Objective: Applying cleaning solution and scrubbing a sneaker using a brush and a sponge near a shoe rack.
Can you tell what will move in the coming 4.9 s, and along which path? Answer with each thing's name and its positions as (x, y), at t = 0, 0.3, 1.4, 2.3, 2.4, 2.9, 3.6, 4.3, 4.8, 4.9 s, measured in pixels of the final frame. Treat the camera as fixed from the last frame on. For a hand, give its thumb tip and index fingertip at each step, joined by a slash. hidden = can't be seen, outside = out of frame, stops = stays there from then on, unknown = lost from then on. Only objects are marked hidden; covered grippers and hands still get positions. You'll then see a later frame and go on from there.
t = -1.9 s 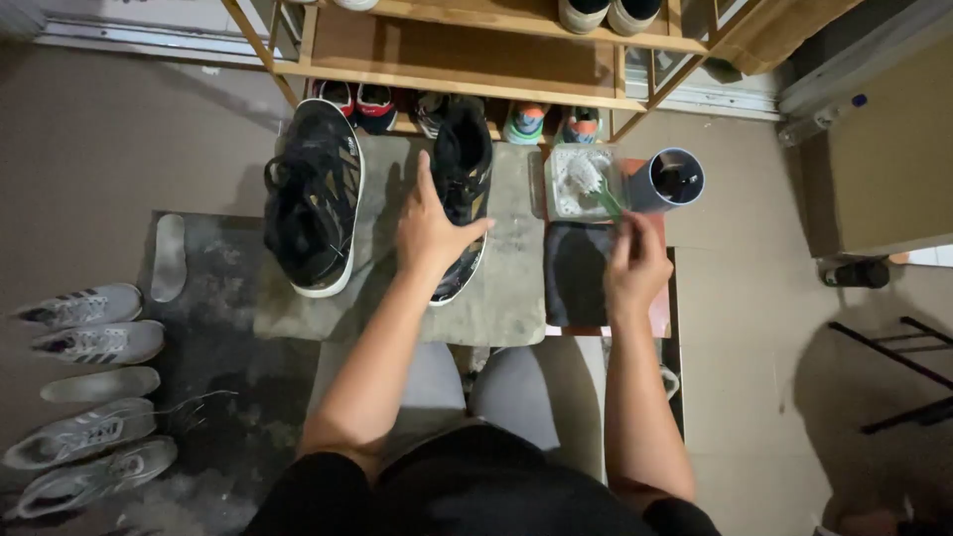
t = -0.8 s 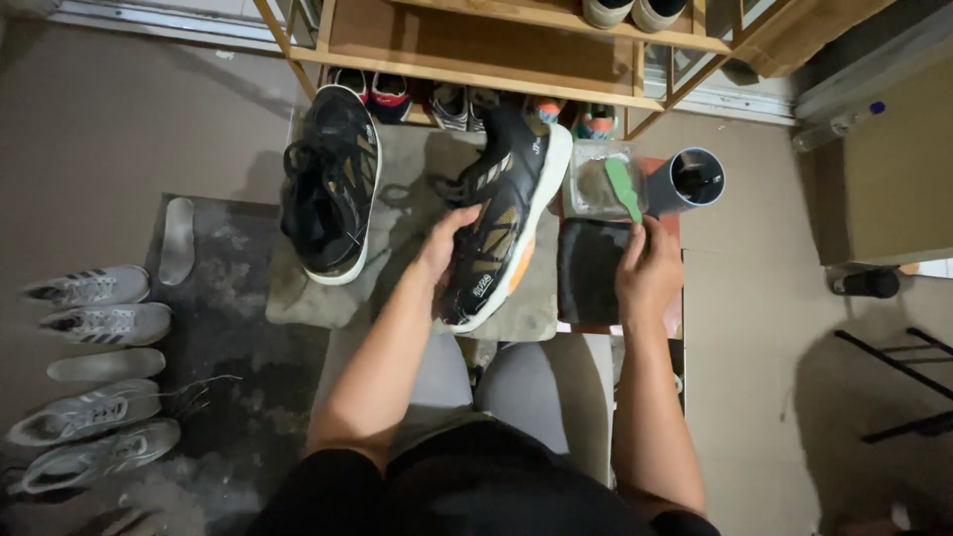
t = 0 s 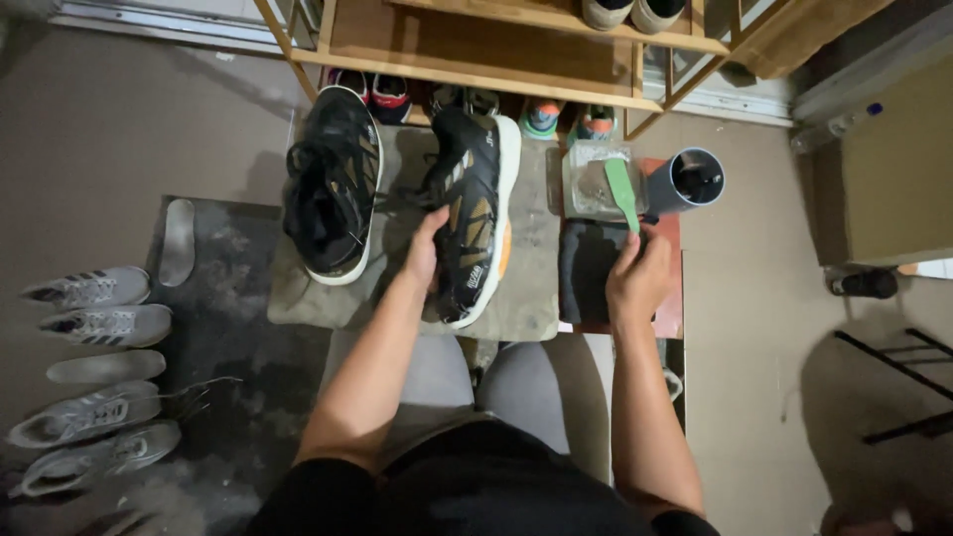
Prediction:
black sneaker with orange and white sole: (474, 213) (472, 217) (494, 239) (495, 234) stops
green scrub brush: (622, 192) (626, 193) (551, 222) (521, 256) (517, 263) (516, 252) (523, 234) (527, 228) (532, 202) (513, 217)
left hand: (451, 201)/(465, 200) (449, 202)/(464, 202) (487, 220)/(498, 212) (491, 216)/(497, 204) (493, 220)/(497, 208) (486, 212)/(492, 205) (478, 213)/(494, 210) (466, 212)/(480, 205) (469, 217)/(489, 214) (459, 221)/(475, 217)
right hand: (634, 231)/(642, 225) (633, 234)/(642, 228) (567, 236)/(588, 238) (517, 236)/(550, 218) (506, 241)/(535, 223) (514, 239)/(547, 218) (523, 223)/(563, 208) (539, 222)/(577, 224) (540, 203)/(579, 206) (532, 218)/(563, 226)

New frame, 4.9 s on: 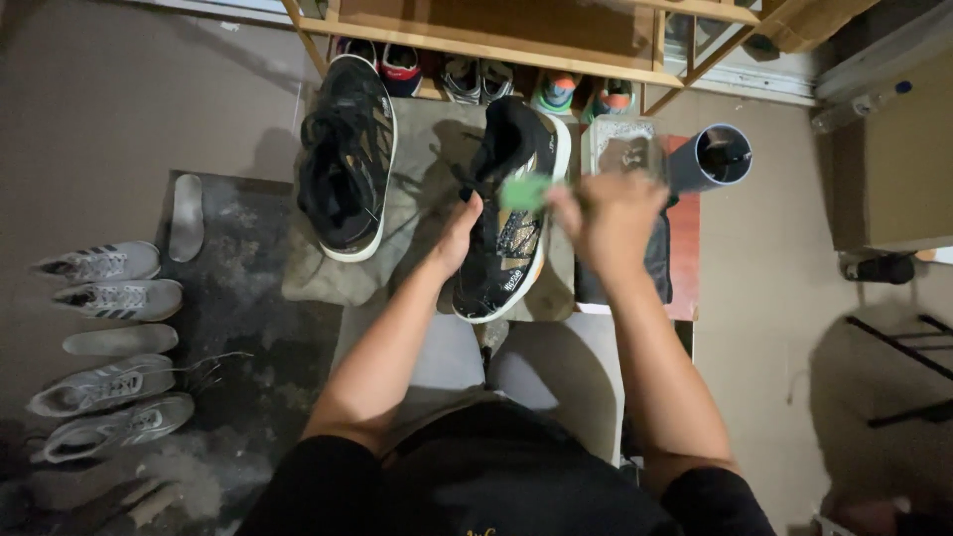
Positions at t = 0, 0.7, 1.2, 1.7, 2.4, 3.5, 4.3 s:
black sneaker with orange and white sole: (511, 208) (510, 208) (507, 209) (499, 214) (504, 211) (500, 201) (489, 197)
green scrub brush: (533, 194) (535, 175) (520, 206) (532, 203) (522, 228) (506, 261) (537, 229)
left hand: (476, 198)/(491, 194) (481, 196)/(494, 199) (469, 196)/(463, 193) (471, 199)/(485, 183) (477, 205)/(479, 187) (468, 210)/(473, 193) (455, 188)/(462, 174)
right hand: (552, 194)/(584, 204) (549, 190)/(576, 208) (527, 213)/(559, 226) (543, 206)/(576, 209) (532, 227)/(568, 216) (513, 265)/(549, 256) (543, 241)/(590, 251)

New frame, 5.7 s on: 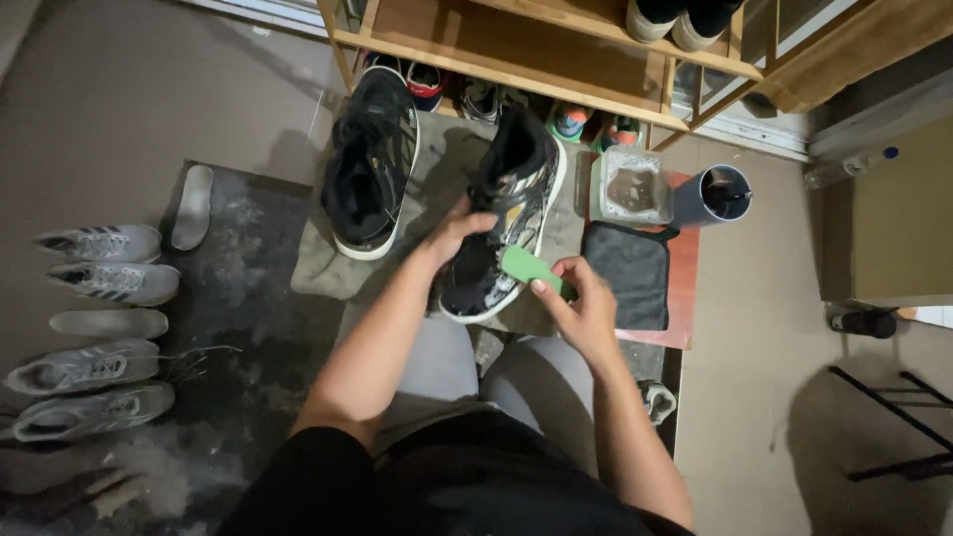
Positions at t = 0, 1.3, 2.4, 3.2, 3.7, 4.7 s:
black sneaker with orange and white sole: (505, 213) (499, 194) (494, 196) (503, 199) (507, 198) (501, 176)
green scrub brush: (532, 270) (528, 270) (536, 257) (533, 253) (541, 250) (560, 257)
left hand: (502, 218)/(494, 180) (506, 187)/(475, 151) (481, 184)/(476, 172) (509, 196)/(486, 162) (521, 202)/(484, 147) (536, 204)/(455, 139)
right hand: (535, 286)/(554, 273) (542, 278)/(574, 278) (539, 269)/(563, 286) (541, 264)/(570, 255) (550, 253)/(582, 257) (568, 260)/(604, 267)

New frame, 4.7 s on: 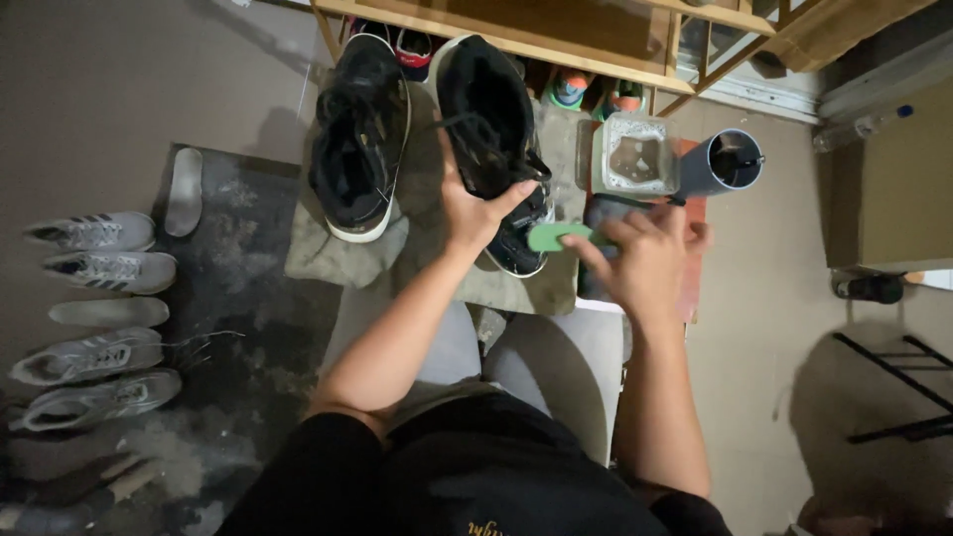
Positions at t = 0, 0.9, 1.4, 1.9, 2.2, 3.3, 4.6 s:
black sneaker with orange and white sole: (494, 153) (498, 156) (496, 157) (495, 159) (519, 156) (534, 173) (505, 148)
green scrub brush: (558, 237) (550, 236) (570, 237) (594, 219) (615, 215) (561, 196) (523, 236)
left hand: (533, 182)/(445, 116) (536, 174)/(445, 116) (530, 173)/(440, 116) (526, 160)/(440, 119) (504, 159)/(466, 120) (503, 194)/(505, 136) (484, 181)/(465, 129)
right hand: (567, 240)/(605, 245) (561, 241)/(591, 243) (579, 244)/(609, 250) (593, 247)/(590, 239) (531, 264)/(576, 230) (576, 217)/(597, 211) (531, 264)/(546, 262)

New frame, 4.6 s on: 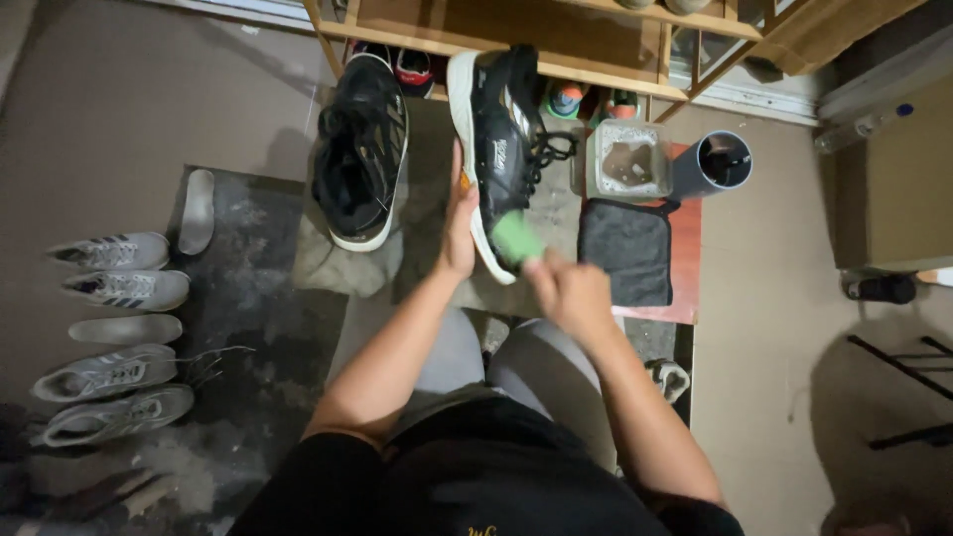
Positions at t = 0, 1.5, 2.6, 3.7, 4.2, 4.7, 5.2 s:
black sneaker with orange and white sole: (499, 156) (529, 204) (514, 192) (522, 201) (521, 205) stops
green scrub brush: (520, 241) (557, 168) (680, 165) (646, 167) (607, 161) (537, 210) (547, 189)
left hand: (479, 189)/(460, 141) (516, 255)/(500, 178) (499, 227)/(477, 166) (509, 243)/(487, 179) (511, 246)/(491, 182) (515, 255)/(500, 186) (510, 251)/(495, 189)
right hand: (528, 268)/(544, 267) (566, 160)/(624, 171) (690, 198)/(707, 187) (646, 208)/(658, 191) (635, 194)/(630, 174) (556, 218)/(575, 215) (566, 195)/(594, 202)

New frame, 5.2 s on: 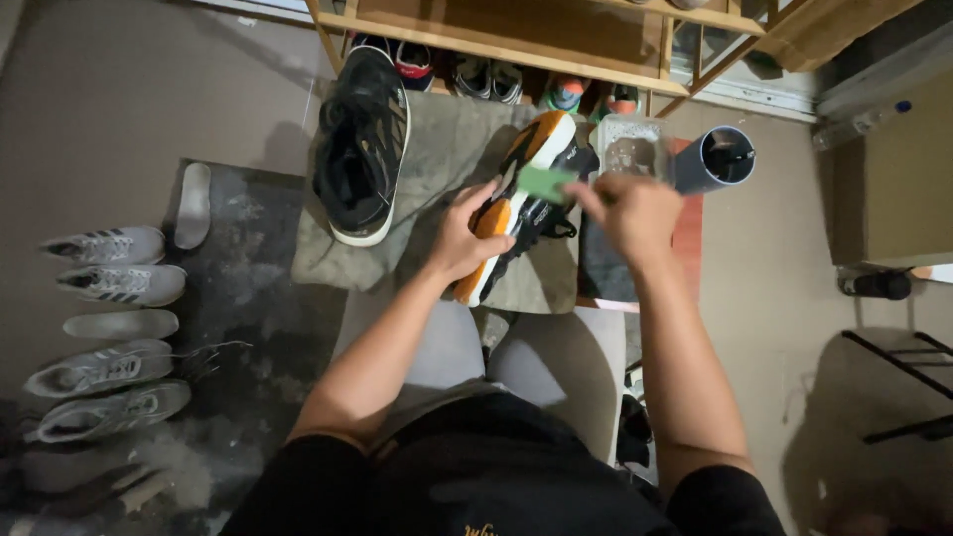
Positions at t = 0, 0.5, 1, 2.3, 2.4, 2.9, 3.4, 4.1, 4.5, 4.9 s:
black sneaker with orange and white sole: (524, 205) (526, 207) (526, 206) (520, 211) (516, 212) (505, 196) stops
green scrub brush: (548, 183) (556, 181) (539, 211) (589, 186) (584, 193) (544, 199) (533, 195) (531, 186) (516, 205) (536, 179)
right hand: (568, 189)/(596, 196) (574, 186)/(607, 198) (555, 209)/(580, 226) (615, 196)/(630, 218) (610, 210)/(617, 216) (574, 222)/(555, 185) (550, 215)/(539, 187) (550, 207)/(542, 178) (527, 224)/(528, 207) (549, 202)/(543, 178)

